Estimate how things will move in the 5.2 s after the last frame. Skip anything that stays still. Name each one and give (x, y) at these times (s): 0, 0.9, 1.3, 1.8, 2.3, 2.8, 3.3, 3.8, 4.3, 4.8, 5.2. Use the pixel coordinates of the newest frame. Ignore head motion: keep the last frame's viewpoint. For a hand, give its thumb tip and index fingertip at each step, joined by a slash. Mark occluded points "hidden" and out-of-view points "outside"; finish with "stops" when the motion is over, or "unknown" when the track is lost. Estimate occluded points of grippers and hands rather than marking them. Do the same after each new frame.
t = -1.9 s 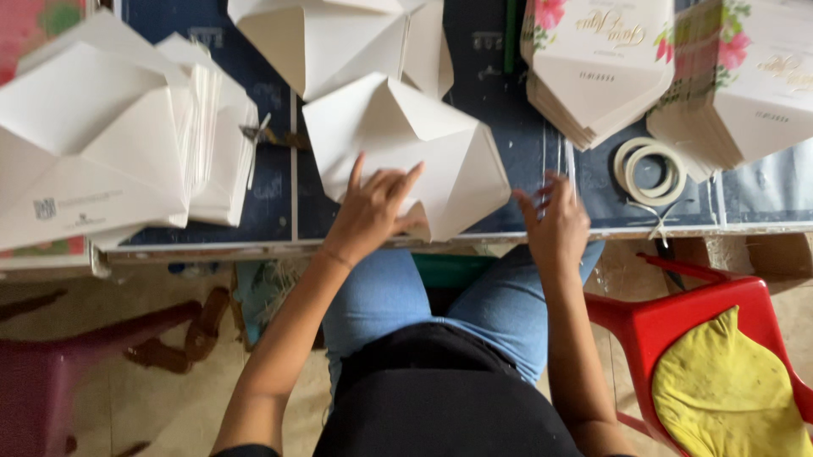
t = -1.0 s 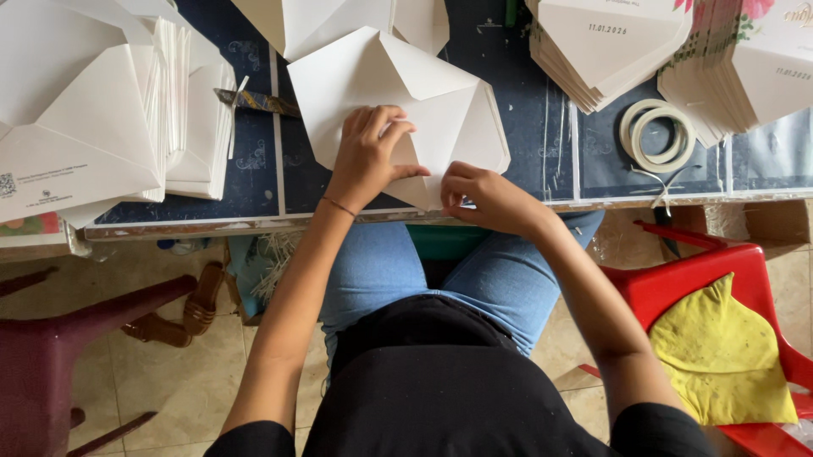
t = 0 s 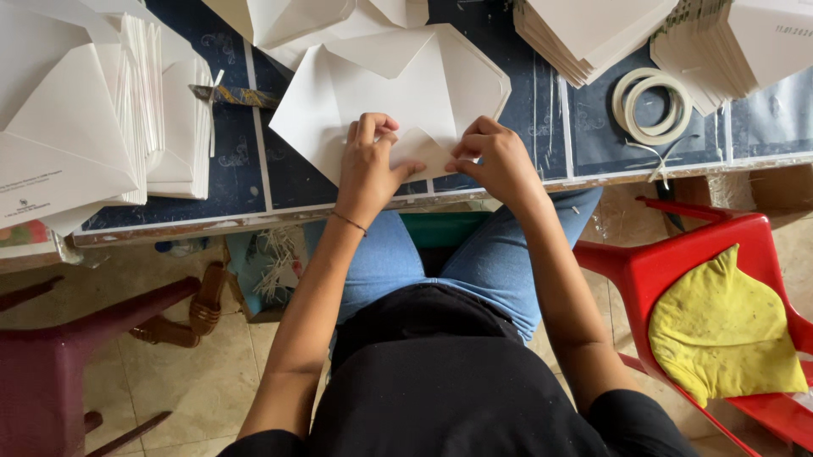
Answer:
white unfolded envelope: (389, 108) (403, 120) (397, 137) (386, 126) (379, 127) (379, 127) (381, 116) (381, 124) (373, 132) (477, 60) (477, 60)
white unfolded envelope: (302, 18) (302, 18) (302, 18) (302, 18) (302, 18) (302, 18) (302, 18) (302, 18) (302, 18) outside outside
left hand: (421, 169)/(395, 145) (435, 153)/(414, 140) (460, 167)/(458, 120) (449, 161)/(447, 121) (440, 156)/(439, 115) (441, 158)/(438, 120) (440, 158)/(439, 120) (430, 175)/(442, 138) (335, 81)/(268, 21) outside outside
right hand: (451, 165)/(457, 158) (471, 124)/(463, 130) (456, 114)/(458, 119) (453, 131)/(459, 128) (444, 164)/(454, 166) (457, 167)/(450, 144) (465, 146)/(453, 116) (454, 97)/(460, 71) (451, 115)/(466, 94) (579, 88)/(590, 68) (518, 122)/(524, 86)

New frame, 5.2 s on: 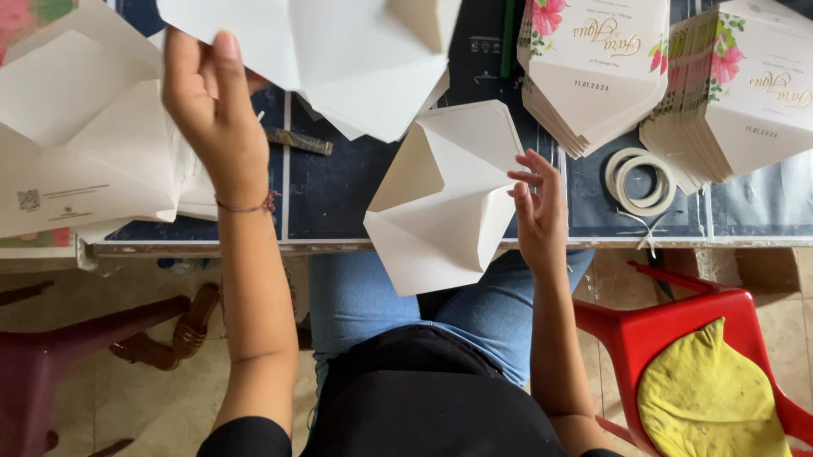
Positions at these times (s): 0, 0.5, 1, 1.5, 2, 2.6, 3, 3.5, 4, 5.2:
white unfolded envelope: (324, 44) (413, 199) (438, 219) (435, 217) (442, 218) stops
left hand: (225, 42)/(217, 1) (497, 147)/(521, 158) (462, 227)/(457, 188) (461, 207)/(449, 198) (461, 214)/(445, 223) (455, 219)/(445, 225) (454, 220)/(445, 225) (454, 217)/(444, 224) (455, 217)/(446, 221) (464, 219)/(495, 202)
right hand: (520, 187)/(527, 157) (547, 229)/(537, 177) (472, 219)/(491, 186) (477, 207)/(482, 177) (496, 161)/(494, 157) (480, 164)/(484, 161) (485, 178)/(488, 173) (491, 191)/(494, 190) (500, 216)/(502, 214) (506, 223)/(503, 200)

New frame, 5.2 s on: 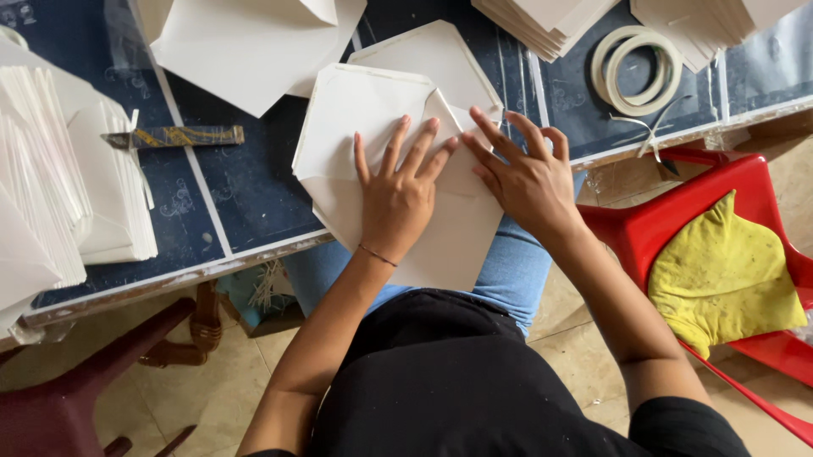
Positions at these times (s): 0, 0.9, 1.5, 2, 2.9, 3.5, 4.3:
white unfolded envelope: (400, 178) (389, 163) (383, 166) (388, 164) (616, 76) (454, 40) outside
left hand: (426, 171)/(457, 143) (405, 154)/(437, 126) (397, 151)/(433, 129) (395, 152)/(437, 133) (351, 142)/(315, 123) (224, 85)/(260, 58) outside
right hand: (475, 167)/(466, 137) (437, 97)/(419, 77) (476, 170)/(461, 151) (523, 203)/(505, 198) (640, 121)/(634, 127) (516, 81)/(543, 32) outside

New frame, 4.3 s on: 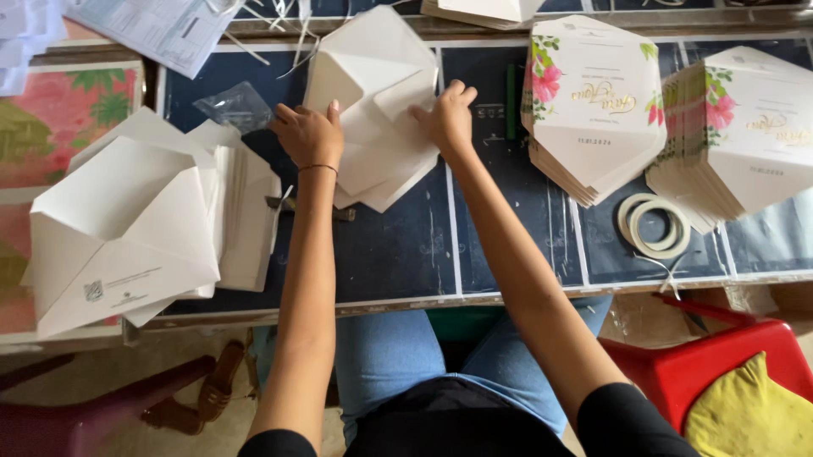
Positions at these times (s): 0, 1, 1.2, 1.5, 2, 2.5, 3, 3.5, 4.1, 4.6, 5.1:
white unfolded envelope: (375, 108) (448, 167) (446, 168) (447, 168) (445, 167) hidden hidden hidden hidden hidden hidden
small pile of white envelopes: (375, 159) (440, 195) (440, 196) (440, 198) (441, 200) hidden hidden hidden hidden hidden hidden
stack of floral printed envelopes: (593, 108) (584, 107) (582, 108) (572, 104) (581, 101) (450, 160) (433, 219) (434, 227) (461, 221) (473, 221) (460, 215)
green stick-shaped tool: (512, 102) (512, 102) (512, 102) (512, 102) (512, 102) (512, 102) (495, 112) (613, 139) stops
left hand: (336, 104)/(302, 120) (404, 187)/(387, 193) (406, 186)/(389, 190) (408, 185)/(393, 189) (405, 185)/(395, 181) (421, 181)/(395, 170) (409, 239)/(372, 216) (393, 262)/(375, 229) (326, 373)/(300, 242) (447, 295)/(392, 164) (441, 244)/(381, 170)
right hand: (409, 112)/(455, 87) (621, 108)/(658, 133) (620, 110)/(654, 134) (620, 104)/(640, 125) (596, 88)/(641, 53) (421, 219)/(438, 201) (494, 125)/(511, 114) (484, 229)/(494, 185) (499, 246)/(495, 177) (426, 324)/(422, 169) (473, 236)/(473, 162)

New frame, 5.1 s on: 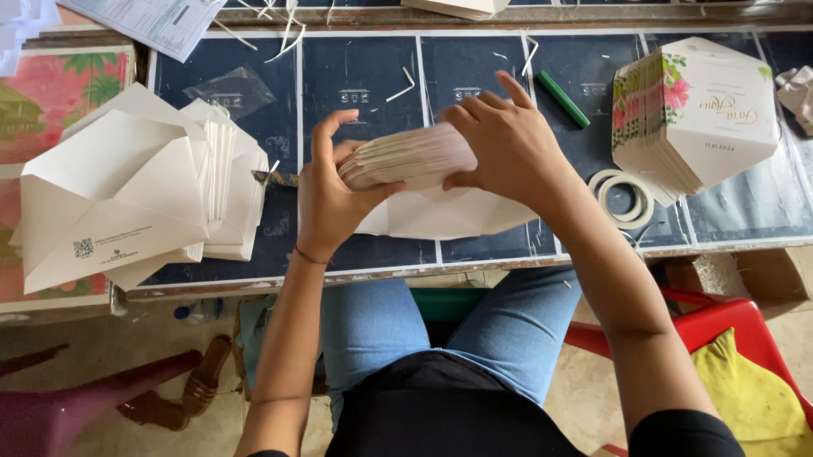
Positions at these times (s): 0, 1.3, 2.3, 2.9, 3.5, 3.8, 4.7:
stack of floral printed envelopes: (432, 175) (471, 186) (448, 170) (476, 159) (458, 159) (448, 165) (445, 159)
left hand: (409, 188)/(353, 118) (440, 219)/(395, 89) (443, 227)/(405, 91) (443, 211)/(423, 92) (427, 171)/(408, 115) (418, 190)/(393, 84) (424, 176)/(390, 87)
right hand: (443, 192)/(440, 120) (475, 175)/(483, 99) (429, 236)/(447, 100) (423, 216)/(447, 88) (526, 164)/(536, 128) (493, 218)/(512, 115) (496, 173)/(500, 137)

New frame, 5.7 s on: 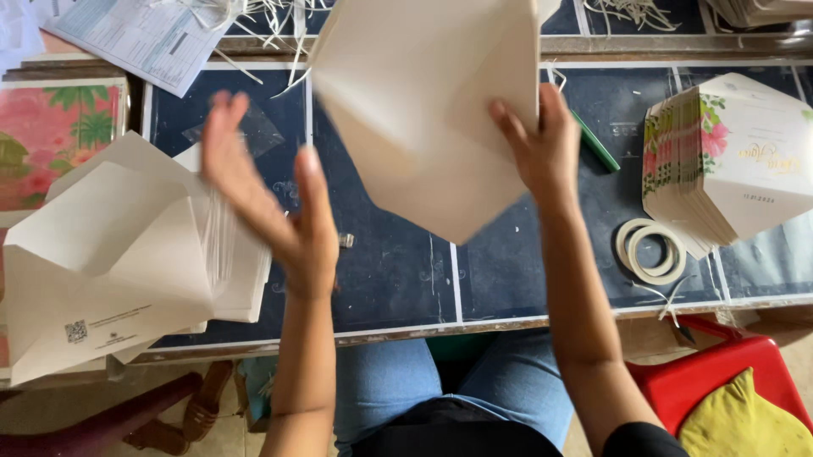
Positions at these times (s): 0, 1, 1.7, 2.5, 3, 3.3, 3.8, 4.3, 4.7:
stack of floral printed envelopes: (432, 108) (414, 99) (419, 102) (424, 120) (427, 128) (422, 131) (427, 132) (426, 142) (427, 167)
green stick-shaped tool: (593, 142) (593, 142) (593, 142) (593, 142) (593, 142) (593, 142) (521, 83) (464, 139) (464, 142)
left hand: (310, 145)/(229, 111) (361, 96)/(351, 80) (420, 19)/outside (432, 36)/(438, 23) (426, 48)/(450, 32) (453, 145)/(431, 141) (466, 182)/(454, 138) (464, 208)/(455, 166) (469, 228)/(456, 187)
right hand: (491, 114)/(518, 120) (418, 104)/(446, 66) (423, 107)/(450, 70) (429, 147)/(453, 109) (434, 166)/(459, 130) (449, 174)/(454, 149) (524, 94)/(528, 83) (468, 164)/(467, 146) (463, 157)/(469, 147)

